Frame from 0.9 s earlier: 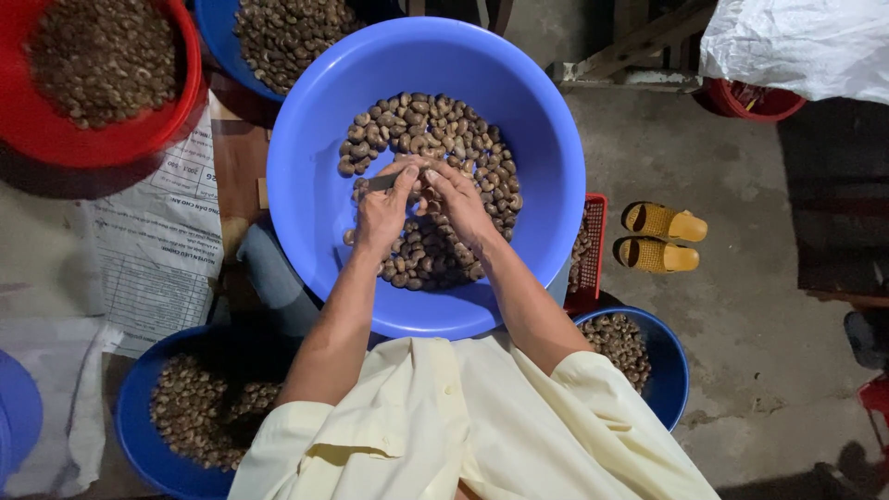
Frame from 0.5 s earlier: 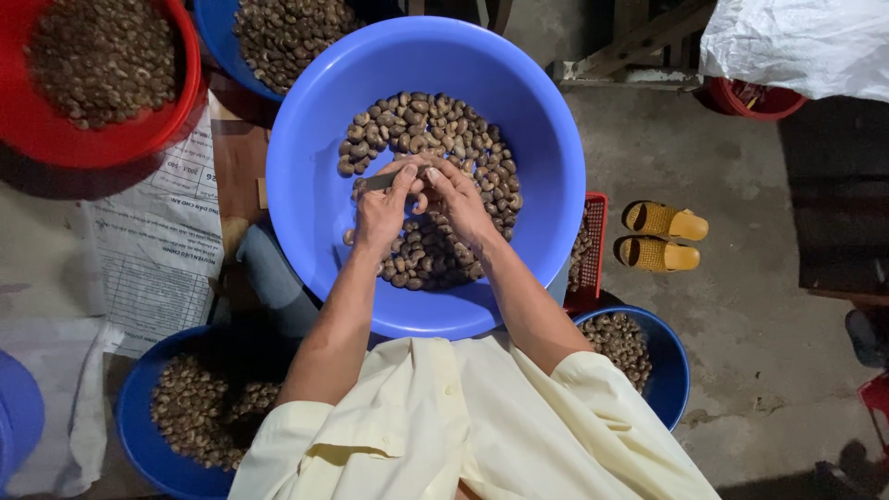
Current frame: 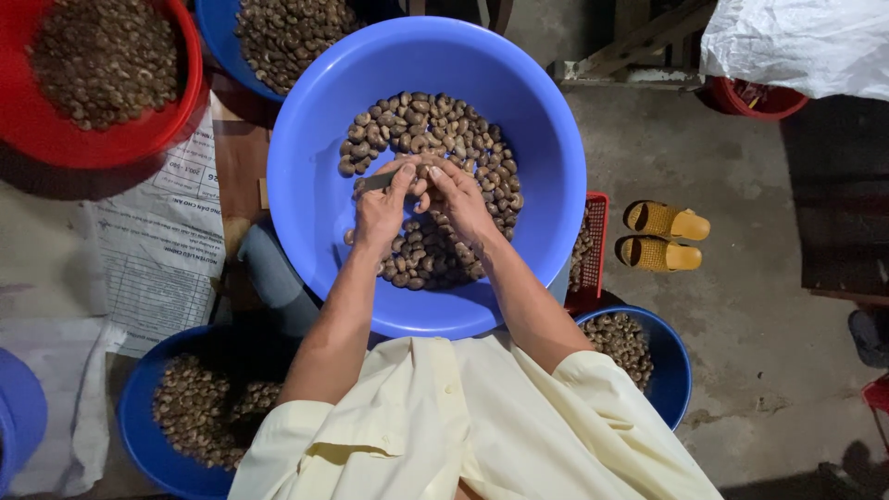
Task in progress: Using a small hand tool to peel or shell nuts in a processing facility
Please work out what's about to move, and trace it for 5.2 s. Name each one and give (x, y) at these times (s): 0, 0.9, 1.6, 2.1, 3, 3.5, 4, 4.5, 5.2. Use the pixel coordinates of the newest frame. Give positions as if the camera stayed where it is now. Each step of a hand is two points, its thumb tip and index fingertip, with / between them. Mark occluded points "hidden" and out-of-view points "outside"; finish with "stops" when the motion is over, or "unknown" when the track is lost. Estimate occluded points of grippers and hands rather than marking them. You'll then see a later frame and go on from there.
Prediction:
small metal peeling knife: (381, 182) (379, 182) (384, 183) (380, 182) (374, 179) (372, 179) (408, 202) (398, 192) (391, 186)
left hand: (402, 168)/(416, 157) (406, 166)/(416, 159) (412, 165)/(420, 160) (407, 167)/(417, 161) (399, 162)/(410, 157) (399, 161)/(407, 157) (431, 182)/(435, 169) (420, 169)/(426, 158) (418, 170)/(424, 161)

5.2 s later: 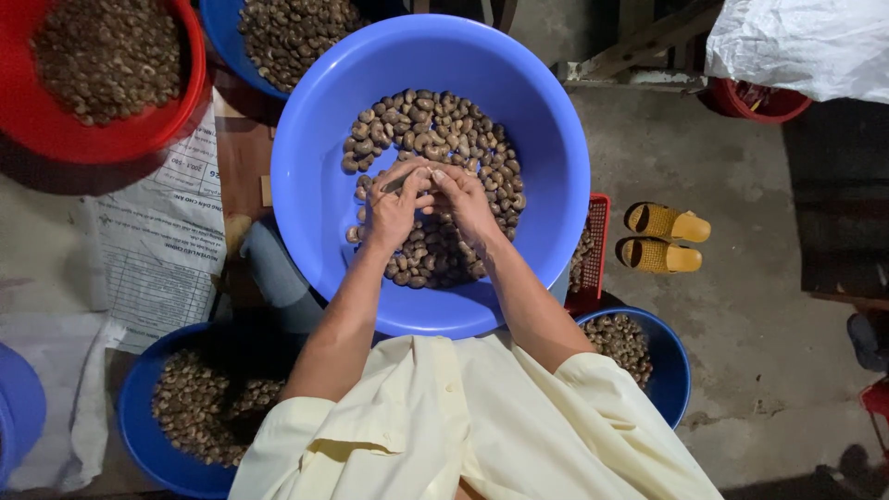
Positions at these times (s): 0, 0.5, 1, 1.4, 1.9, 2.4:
brown cashew nut: (435, 175) (445, 173) (635, 251) hidden hidden hidden
left hand: (423, 169)/(429, 160) (412, 162)/(423, 158) (410, 165)/(417, 159) (405, 168)/(409, 155) (410, 172)/(417, 162) (421, 175)/(422, 165)
right hand: (433, 173)/(421, 166) (444, 172)/(439, 164) (636, 248)/(641, 246) (597, 330)/(595, 326) (619, 213)/(618, 203) (439, 187)/(432, 171)

